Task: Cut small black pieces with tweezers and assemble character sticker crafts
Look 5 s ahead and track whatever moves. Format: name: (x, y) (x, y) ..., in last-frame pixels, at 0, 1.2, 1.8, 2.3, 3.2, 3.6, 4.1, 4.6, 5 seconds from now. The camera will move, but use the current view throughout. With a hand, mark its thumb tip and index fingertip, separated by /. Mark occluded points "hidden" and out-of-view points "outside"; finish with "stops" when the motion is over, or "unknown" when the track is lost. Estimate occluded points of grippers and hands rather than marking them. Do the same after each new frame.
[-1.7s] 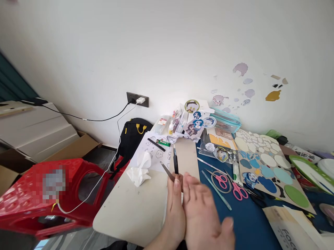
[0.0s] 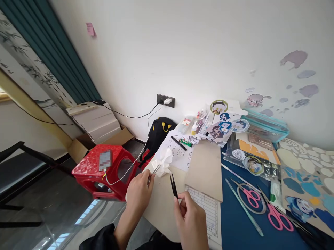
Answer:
black tweezers: (174, 187) (177, 181) (174, 181) (181, 179) (178, 167) (169, 162) (169, 152) (165, 160) (164, 161)
silver tweezers: (154, 172) (153, 169) (150, 175) (157, 156) (162, 156) (160, 157) stops
crumpled white tissue: (163, 164) (161, 167) (160, 165) (160, 165) (158, 170) (156, 172) (152, 173) stops
left hand: (153, 175)/(150, 183) (147, 171)/(149, 171) (147, 181)/(145, 188) (154, 161)/(154, 164) (156, 157)/(157, 160) (156, 158)/(156, 161) (157, 160)/(157, 162) stops
right hand: (176, 198)/(176, 205) (178, 190)/(179, 196) (175, 190)/(177, 196) (182, 188)/(184, 194) (181, 175)/(181, 179) (174, 168)/(173, 170) (172, 158)/(173, 160) (167, 166)/(168, 167) (165, 167)/(167, 169)

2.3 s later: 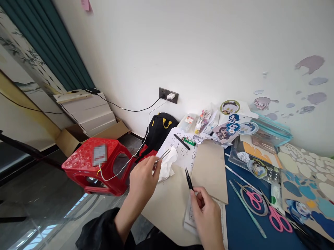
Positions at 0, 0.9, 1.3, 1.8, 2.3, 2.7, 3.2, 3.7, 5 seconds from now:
black tweezers: (189, 181) (185, 167) (173, 161) (174, 151) (169, 159) (169, 160) (167, 163) stops
crumpled white tissue: (168, 165) (164, 170) (164, 173) (162, 175) (162, 175) (162, 175) (162, 175) (162, 180) (159, 169)
left hand: (160, 161)/(159, 164) (160, 156)/(160, 158) (160, 157)/(159, 160) (160, 159)/(160, 161) (160, 159)/(159, 161) (161, 160)/(160, 160) (161, 158)/(160, 158) (155, 183)/(156, 179) (151, 171)/(149, 165)
right hand: (191, 191)/(190, 196) (188, 176)/(187, 180) (178, 168)/(177, 170) (177, 157)/(177, 159) (171, 165)/(171, 166) (169, 166)/(171, 168) (177, 160)/(178, 168) (213, 195)/(214, 208) (241, 211)/(239, 224)

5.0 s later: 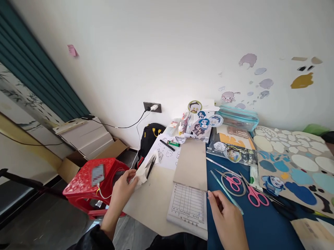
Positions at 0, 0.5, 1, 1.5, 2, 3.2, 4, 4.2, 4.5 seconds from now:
black tweezers: (151, 167) (151, 167) (151, 167) (151, 167) (151, 167) (151, 177) (151, 179) (142, 185) (142, 185)
silver tweezers: (149, 162) (149, 162) (149, 162) (149, 162) (149, 162) (151, 172) (152, 175) (149, 176) (149, 176)
crumpled white tissue: (142, 174) (135, 180) (135, 180) (137, 176) (159, 174) (162, 180) stops
light teal pen knife: (226, 192) (226, 192) (226, 192) (226, 192) (226, 192) (226, 192) (220, 184) (211, 174) (211, 176)
right hand: (209, 194)/(211, 207) (193, 198)/(184, 177) (195, 196)/(191, 179) (198, 183)/(197, 179) (195, 181)/(195, 179) (197, 181)/(195, 180) (225, 196)/(227, 200) (215, 187)/(215, 192) (236, 180)/(233, 176)

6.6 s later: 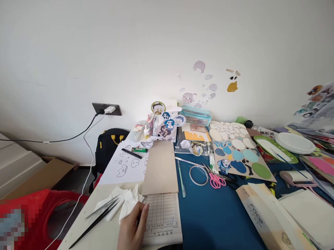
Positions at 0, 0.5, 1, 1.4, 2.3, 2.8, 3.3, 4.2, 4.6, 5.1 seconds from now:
left hand: (148, 207)/(145, 223) (146, 214)/(144, 225) (122, 200)/(123, 211) (187, 157)/(188, 157) (190, 148)/(191, 149) (190, 148)/(191, 148) stops

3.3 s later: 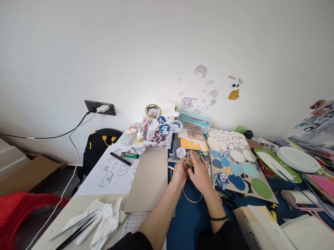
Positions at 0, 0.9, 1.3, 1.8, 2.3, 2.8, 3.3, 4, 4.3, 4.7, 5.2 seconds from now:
round character sticker: (189, 160) (188, 160) (188, 160) (189, 159) (190, 157) (191, 157) (193, 156) (195, 155) (196, 155) stops
right hand: (193, 167)/(189, 152) (192, 160)/(187, 155) (194, 159)/(188, 154) (194, 157)/(189, 154) (196, 156)/(191, 156) (197, 155)/(192, 157) (198, 154)/(193, 156) (201, 154)/(197, 154) (202, 154)/(198, 154) (204, 155)/(199, 154) (205, 154)/(200, 154)

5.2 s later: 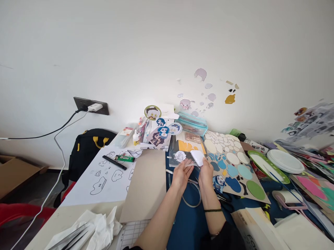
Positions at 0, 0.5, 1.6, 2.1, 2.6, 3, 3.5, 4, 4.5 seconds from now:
round character sticker: (197, 157) (199, 157) (203, 157) (206, 156) (206, 156) (209, 156) (210, 158) (187, 162) (174, 166)
left hand: (184, 161)/(188, 158) (184, 161)/(188, 158) (181, 161)/(186, 159) (182, 162)/(186, 160) (181, 162)/(186, 160) (182, 162)/(186, 160) (188, 166)/(193, 170) (179, 159)/(185, 159) (168, 162)/(174, 160)
right hand: (204, 157)/(199, 157) (205, 154)/(200, 155) (210, 157)/(207, 154) (211, 157)/(211, 155) (212, 157)/(211, 155) (215, 157)/(213, 155) (218, 160)/(213, 157) (185, 173)/(180, 166) (175, 177)/(172, 168)

